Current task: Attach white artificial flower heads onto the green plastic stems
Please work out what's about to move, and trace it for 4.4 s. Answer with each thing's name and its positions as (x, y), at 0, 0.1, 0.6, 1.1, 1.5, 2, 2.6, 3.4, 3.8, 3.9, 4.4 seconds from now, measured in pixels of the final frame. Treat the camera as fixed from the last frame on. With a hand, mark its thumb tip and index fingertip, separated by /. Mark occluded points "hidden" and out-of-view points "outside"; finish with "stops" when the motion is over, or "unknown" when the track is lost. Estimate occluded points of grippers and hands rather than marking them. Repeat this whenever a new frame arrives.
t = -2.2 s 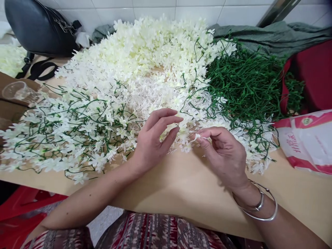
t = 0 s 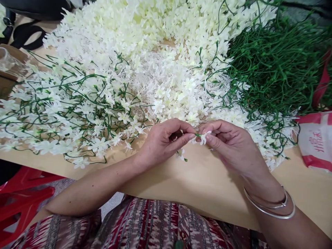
green forked plastic stem: (187, 147) (187, 147) (181, 153) (180, 152) (181, 153) (187, 131) (180, 166) (177, 157) stops
white artificial flower head: (203, 137) (202, 138) (198, 138) (197, 137) (196, 136) (186, 140) (199, 166) stops
white artificial flower head: hidden hidden hidden hidden hidden hidden (232, 117) (214, 125) (203, 129) (200, 128) (195, 135)
left hand: (196, 136)/(194, 136) (196, 137)/(194, 137) (201, 139)/(191, 140) (200, 138)/(191, 140) (199, 138)/(190, 139) (186, 127)/(188, 123) (199, 155)/(197, 151) (192, 138)/(189, 138) (206, 139)/(195, 130) (205, 137)/(192, 126) (202, 134)/(194, 129)
right hand: (200, 135)/(201, 136) (199, 136)/(199, 136) (193, 135)/(195, 138) (192, 134)/(194, 138) (191, 134)/(195, 137) (186, 148)/(188, 145) (230, 115)/(237, 115) (210, 125)/(215, 123) (207, 129)/(207, 127) (206, 130)/(206, 130) (199, 136)/(196, 137)

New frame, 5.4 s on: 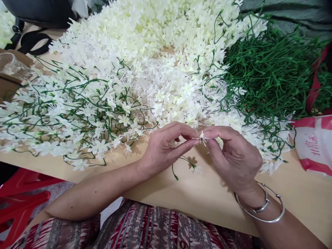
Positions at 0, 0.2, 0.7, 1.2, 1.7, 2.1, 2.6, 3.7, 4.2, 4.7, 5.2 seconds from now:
green forked plastic stem: (177, 161) (177, 161) (188, 163) (184, 148) (183, 157) (185, 153) (185, 152) (188, 155) (187, 158) hidden hidden
white artificial flower head: (198, 169) (198, 169) (198, 169) (184, 161) (195, 168) (199, 158) (201, 159) (203, 164) (198, 167) hidden hidden
white artificial flower head: (202, 138) (213, 133) (225, 125) (209, 134) (206, 142) (202, 139) (198, 139) (201, 137) (198, 143) hidden hidden
left hand: (202, 144)/(198, 141) (199, 142)/(200, 138) (181, 177)/(177, 182) (197, 144)/(195, 141) (198, 143)/(193, 140) (202, 144)/(192, 142) (199, 141)/(192, 142) (200, 141)/(193, 140) (198, 147)/(194, 147) (144, 95)/(171, 100) (198, 144)/(198, 142)
right hand: (206, 139)/(200, 139) (212, 135)/(213, 131) (223, 124)/(227, 124) (206, 135)/(209, 133) (201, 141)/(203, 142) (197, 140)/(198, 140) (194, 137)/(196, 140) (197, 138)/(197, 133) (194, 146)/(200, 146) (228, 132)/(220, 126) (200, 139)/(194, 141)

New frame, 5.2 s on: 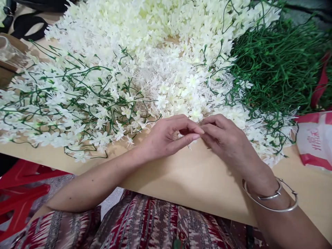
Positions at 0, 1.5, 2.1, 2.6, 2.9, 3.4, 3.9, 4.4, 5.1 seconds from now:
white artificial flower head: hidden (206, 129) (202, 131) (202, 130) (202, 131) (203, 128) (197, 130) (205, 128) (206, 130)
left hand: (203, 136)/(203, 134) (201, 125)/(196, 127) (203, 131)/(201, 134) (201, 129)/(201, 130) (199, 134)/(200, 132) (198, 135)/(201, 132) (193, 134)/(196, 131) (199, 122)/(212, 110) (220, 76)/(219, 80)
right hand: (203, 132)/(196, 134) (212, 135)/(216, 133) (203, 139)/(199, 137) (202, 133)/(201, 134) (204, 133)/(202, 135) (205, 128)/(203, 129) (200, 132)/(200, 133) (210, 132)/(213, 139) (209, 132)/(210, 140)

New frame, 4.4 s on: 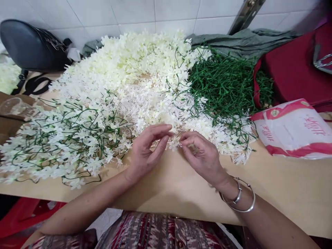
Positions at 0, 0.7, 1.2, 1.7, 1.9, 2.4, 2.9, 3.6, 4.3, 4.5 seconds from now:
white artificial flower head: (176, 141) (183, 145) (186, 142) (193, 134) (191, 137) (182, 146) (179, 146) (175, 148) stops
green forked plastic stem: hidden (187, 98) (178, 107) (160, 147) (163, 155) (167, 162) stops
left hand: (168, 138)/(174, 129) (184, 99)/(184, 101) (172, 109)/(171, 109) (167, 140)/(169, 138) (172, 143)/(171, 138) (178, 146)/(176, 145) (180, 149)/(176, 149) (178, 150)/(176, 152) (180, 150)/(177, 150) (180, 150)/(178, 149)
right hand: (182, 143)/(183, 150) (184, 143)/(183, 150) (186, 142)/(187, 145) (192, 136)/(198, 136) (190, 139)/(197, 138) (182, 147)/(183, 146) (179, 148)/(183, 148) (177, 149)/(181, 151) (177, 148)/(180, 145) (178, 148)/(181, 148)

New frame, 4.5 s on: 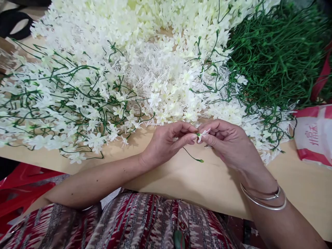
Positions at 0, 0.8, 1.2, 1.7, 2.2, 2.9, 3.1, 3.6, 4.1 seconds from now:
white artificial flower head: (202, 136) (202, 138) (201, 166) (198, 173) stops
green forked plastic stem: (188, 152) (189, 154) (181, 171) (178, 169) stops
white artificial flower head: hidden hidden hidden hidden (195, 132) (202, 119) (202, 120) (207, 119) (210, 117)
left hand: (201, 138)/(195, 136) (202, 141)/(196, 142) (194, 163)/(191, 165) (198, 163)/(196, 157) (194, 133)/(195, 130) (190, 124)/(186, 122) (191, 123)/(188, 122) (190, 124)/(187, 122) (192, 125)/(184, 126)
right hand: (198, 136)/(201, 136) (199, 138)/(203, 138) (222, 119)/(225, 121) (213, 119)/(209, 119) (198, 134)/(194, 136) (204, 122)/(202, 115) (203, 122)/(200, 118) (212, 119)/(210, 115) (218, 118)/(216, 116)

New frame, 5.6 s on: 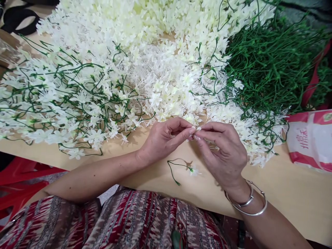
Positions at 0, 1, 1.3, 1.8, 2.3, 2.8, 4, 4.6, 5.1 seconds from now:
white artificial flower head: (195, 171) (197, 165) (198, 164) (182, 174) (199, 172) (158, 169) (159, 169) stops
green forked plastic stem: (175, 167) (186, 170) (187, 171) (183, 159) (186, 155) (194, 136) (193, 139) (194, 137) (195, 137)
white artificial flower head: (196, 131) (230, 117) (225, 118) (224, 120) (211, 133) (210, 138) (198, 139) stops
left hand: (198, 132)/(195, 134) (184, 185)/(176, 188) (189, 171)/(186, 179) (198, 153)/(202, 157) (191, 143)/(203, 147) (195, 136)/(190, 149) (195, 143)/(188, 151) (195, 140)/(191, 150) (197, 142)/(187, 151)
right hand: (197, 137)/(193, 135) (224, 118)/(232, 119) (220, 118)/(229, 118) (219, 121)/(225, 121) (207, 133)/(207, 131) (207, 136)/(206, 138) (194, 140)/(197, 142) (197, 140)/(198, 135) (196, 138)/(199, 141)

